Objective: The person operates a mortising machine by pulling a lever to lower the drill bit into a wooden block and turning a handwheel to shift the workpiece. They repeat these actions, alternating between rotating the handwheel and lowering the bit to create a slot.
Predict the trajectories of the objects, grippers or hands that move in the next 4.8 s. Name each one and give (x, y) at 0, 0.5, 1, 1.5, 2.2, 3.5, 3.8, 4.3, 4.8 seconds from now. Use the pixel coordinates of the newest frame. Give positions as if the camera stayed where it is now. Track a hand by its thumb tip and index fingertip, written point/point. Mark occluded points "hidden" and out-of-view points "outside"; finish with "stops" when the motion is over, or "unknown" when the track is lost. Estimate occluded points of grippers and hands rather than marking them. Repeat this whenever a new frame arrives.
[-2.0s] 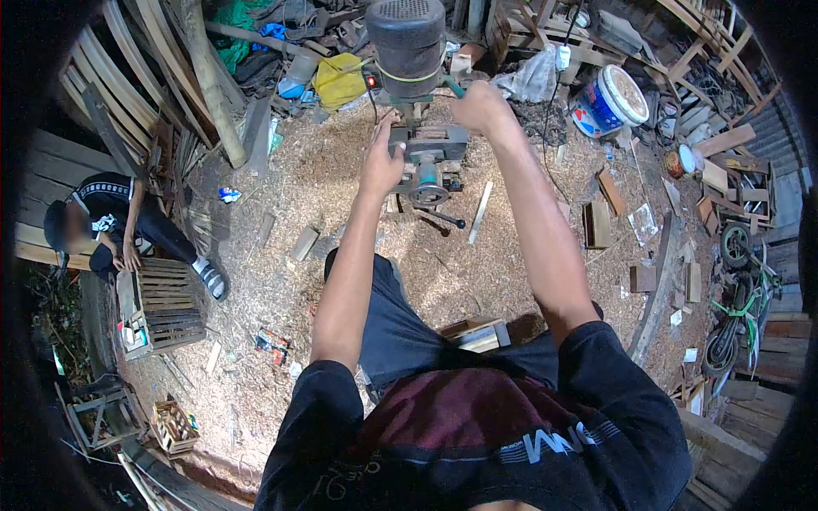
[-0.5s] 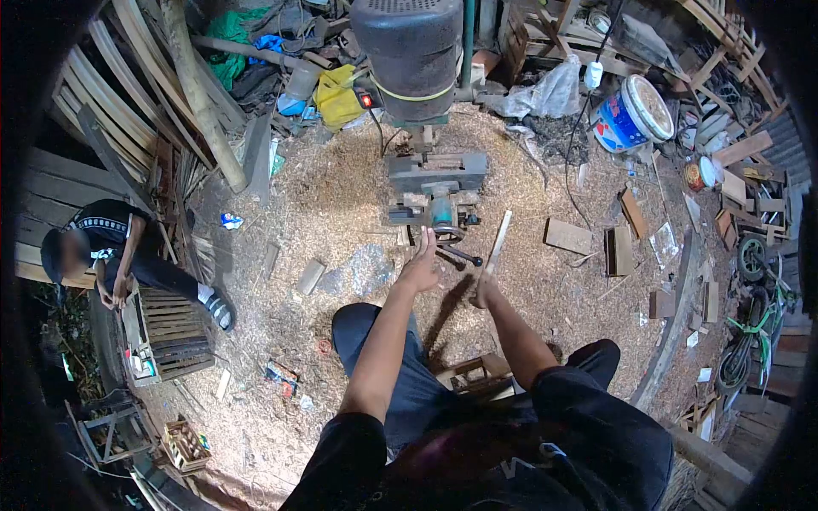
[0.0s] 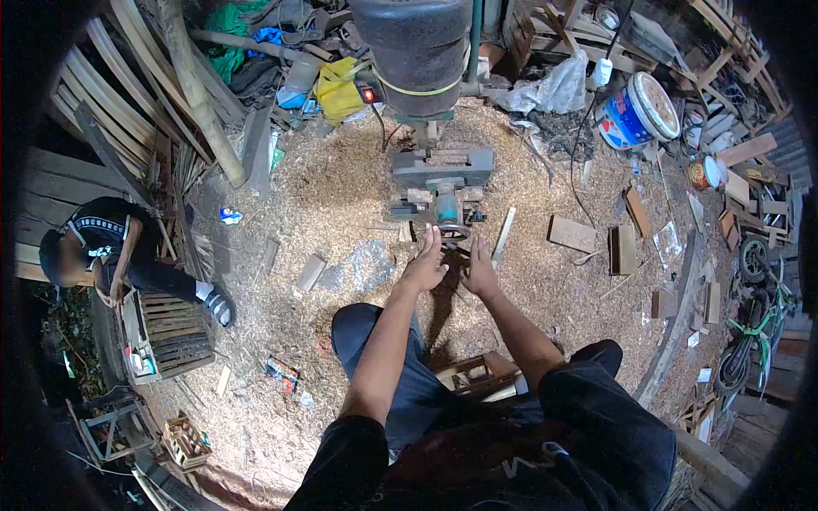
long green feed lever with black grip: (477, 28) (477, 28) (477, 28) (477, 28) (521, 32) (494, 137) (506, 149) (487, 124) (489, 18)
left hand: (445, 266)/(434, 226) (443, 267)/(434, 227) (408, 130)/(390, 100) (461, 18)/outside (446, 37)/outside (419, 192)/(410, 150) (424, 196)/(415, 156) (409, 184)/(399, 149) (426, 222)/(411, 193)
right hand: (459, 271)/(478, 239) (471, 271)/(484, 245) (503, 164)/(511, 143) outside outside/(499, 17) (489, 145)/(491, 143) (495, 161)/(501, 151) (473, 113)/(488, 119) (511, 58)/(514, 54)

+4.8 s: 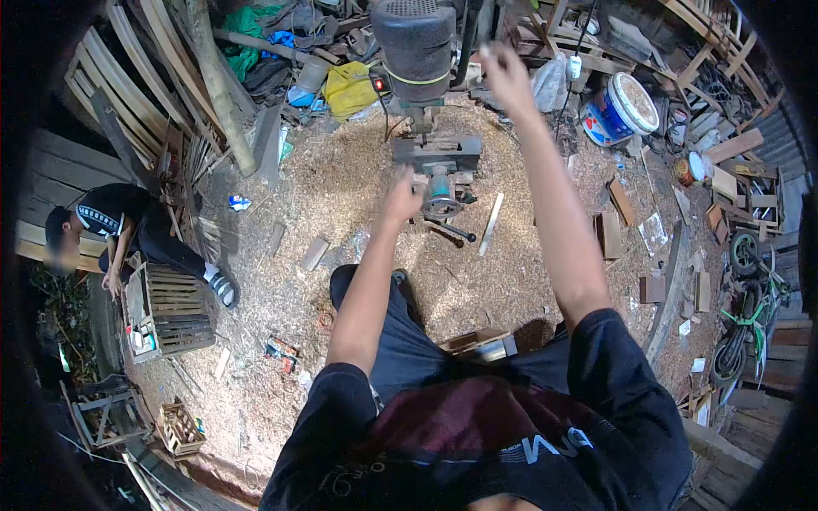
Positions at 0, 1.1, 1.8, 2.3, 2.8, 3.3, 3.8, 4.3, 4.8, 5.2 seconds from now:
long green feed lever with black grip: (470, 32) (470, 32) (470, 32) (470, 32) (477, 9) (477, 42) (478, 82) (479, 81) (481, 107) (475, 115)
left hand: (421, 187)/(409, 165) (439, 230)/(429, 192) (437, 228)/(430, 193) (427, 101)/(409, 51) (423, 76)/(404, 13) (422, 81)/(406, 18) (424, 83)/(403, 24) (418, 89)/(408, 35) (418, 174)/(403, 132) (429, 188)/(414, 150)
right hand: (483, 52)/(488, 50) (467, 238)/(470, 240) (475, 214)/(480, 217) (475, 42)/(479, 41) outside outside/(472, 16) (494, 60)/(475, 78) (468, 47)/(477, 81) (481, 93)/(483, 121) (487, 114)/(488, 144)

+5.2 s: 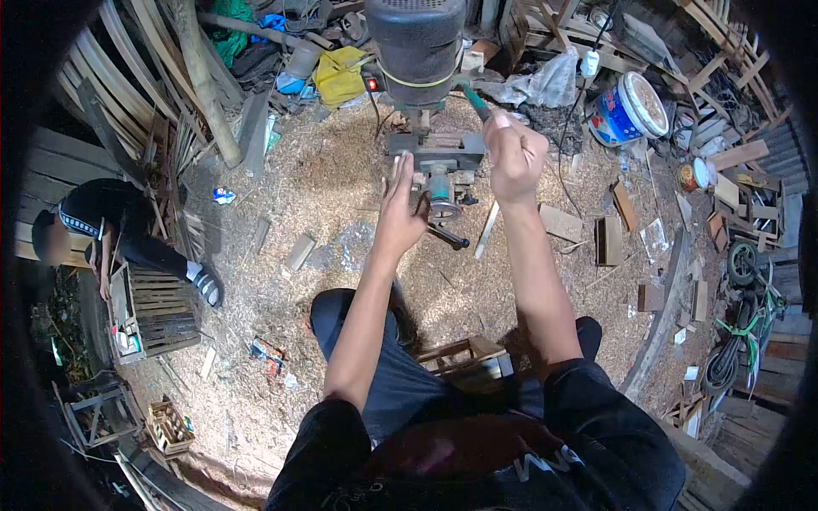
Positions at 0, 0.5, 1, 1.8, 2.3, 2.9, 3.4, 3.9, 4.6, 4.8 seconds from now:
long green feed lever with black grip: (487, 114) (485, 101) (463, 45) stops
round metal handwheel: (442, 212) (442, 212) (441, 211) (442, 208) (427, 209) stops
black crank handle with ball knob: (449, 236) (449, 236) (449, 236) (452, 236) (441, 232) (428, 230) (418, 232) (421, 230) (432, 232) (432, 232)
left hand: (425, 195)/(408, 151) (406, 183)/(405, 162) (439, 215)/(432, 191) (439, 241)/(434, 196) (416, 228)/(419, 196) (414, 215)/(415, 195) (405, 212)/(408, 195) (406, 211)/(407, 199) (392, 220)/(390, 205) (386, 124)/(376, 103)
right hand: (503, 115)/(502, 152) (531, 79)/(498, 107) (478, 203)/(479, 210) (462, 239)/(465, 243) (437, 233)/(437, 231) (429, 234)/(429, 231) (422, 231)/(427, 229) (414, 234)/(416, 227) (448, 198)/(455, 191) (481, 88)/(489, 83)

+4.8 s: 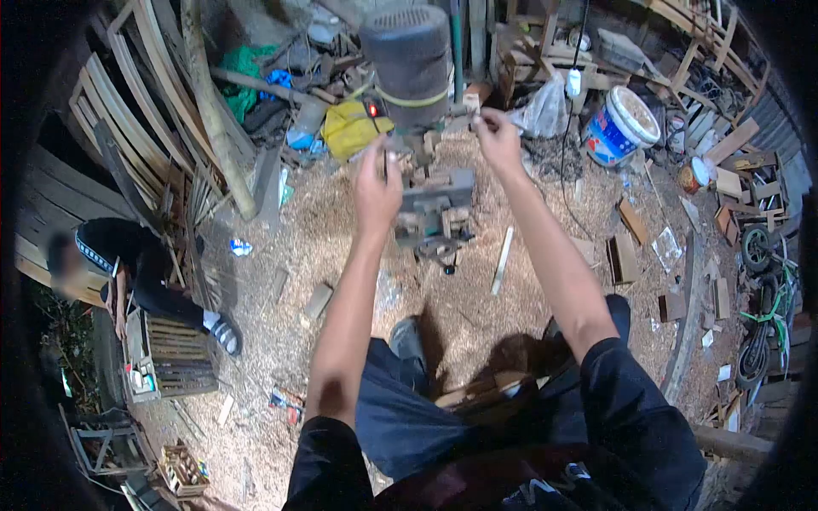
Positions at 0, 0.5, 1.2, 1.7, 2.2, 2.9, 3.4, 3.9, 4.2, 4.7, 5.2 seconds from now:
long green feed lever with black grip: (458, 45) (453, 17) (473, 58) (483, 113) (487, 135) (482, 132) (459, 71) stops
black crank handle with ball knob: (447, 266) (447, 266) (447, 266) (447, 266) (447, 266) (447, 266) (446, 268) (440, 269) (437, 268) (427, 268) (426, 266)
left hand: (393, 157)/(383, 140) (431, 29)/(399, 2) (426, 59)/(404, 28) (426, 168)/(414, 150) (427, 207)/(419, 189) (430, 234)/(423, 220) (453, 278)/(450, 263) (446, 273)/(439, 269) (441, 272)/(436, 272) (436, 274)/(427, 268) (428, 271)/(423, 266)
right hand: (476, 119)/(482, 114) outside outside/(463, 25) (493, 90)/(481, 115) (494, 133)/(492, 153) (493, 127)/(482, 143) (479, 136)/(479, 127) (477, 251)/(477, 249) (474, 272)/(479, 272) (465, 265)/(468, 262) (464, 255)/(468, 251)

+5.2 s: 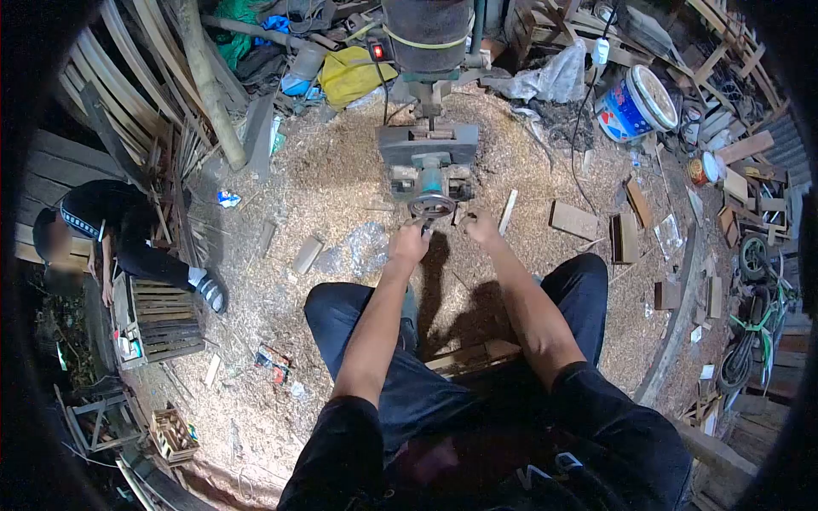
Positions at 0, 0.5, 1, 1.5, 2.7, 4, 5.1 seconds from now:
long green feed lever with black grip: (479, 23) (479, 23) outside outside (510, 90) (491, 5) (491, 5)
left hand: (426, 232)/(421, 225) (441, 8)/outside outside outside (440, 198)/(432, 179) (430, 236)/(421, 220) (423, 239)/(418, 223)
right hand: (466, 216)/(470, 212) outside outside outside (521, 93)/(522, 114) (466, 172)/(466, 168) (464, 216)/(464, 209)

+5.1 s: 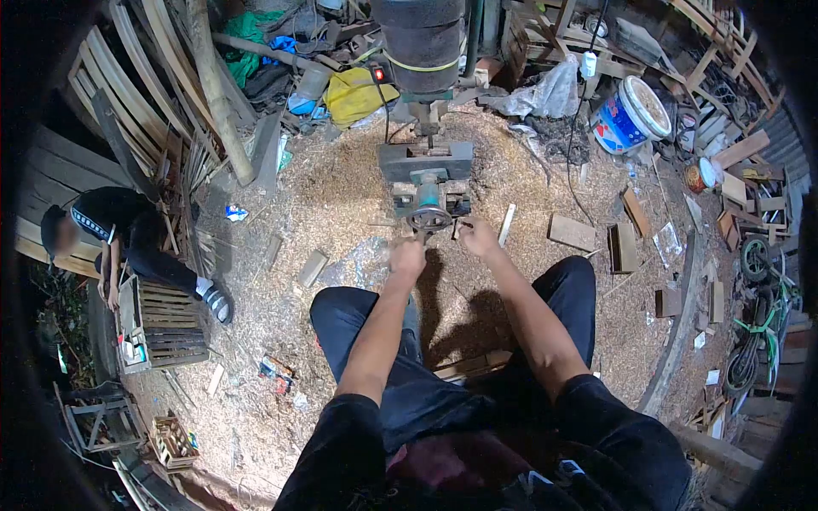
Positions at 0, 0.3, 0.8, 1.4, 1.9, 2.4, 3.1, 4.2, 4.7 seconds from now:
long green feed lever with black grip: (474, 32) (474, 32) (474, 32) outside outside (508, 57) (496, 96) (490, 111) (471, 36)
left hand: (423, 251)/(418, 236) (410, 250)/(408, 241) (411, 229)/(408, 219) (439, 32)/outside (429, 36)/outside (430, 116)/(416, 81) (424, 213)/(414, 190) (406, 205)/(402, 186) (410, 242)/(403, 236)
right hand: (462, 228)/(462, 221) (452, 229)/(455, 225) (461, 206)/(462, 204) outside outside (511, 20)/(495, 47) (505, 83)/(502, 106) (521, 118)/(499, 132) (476, 140)/(475, 134)

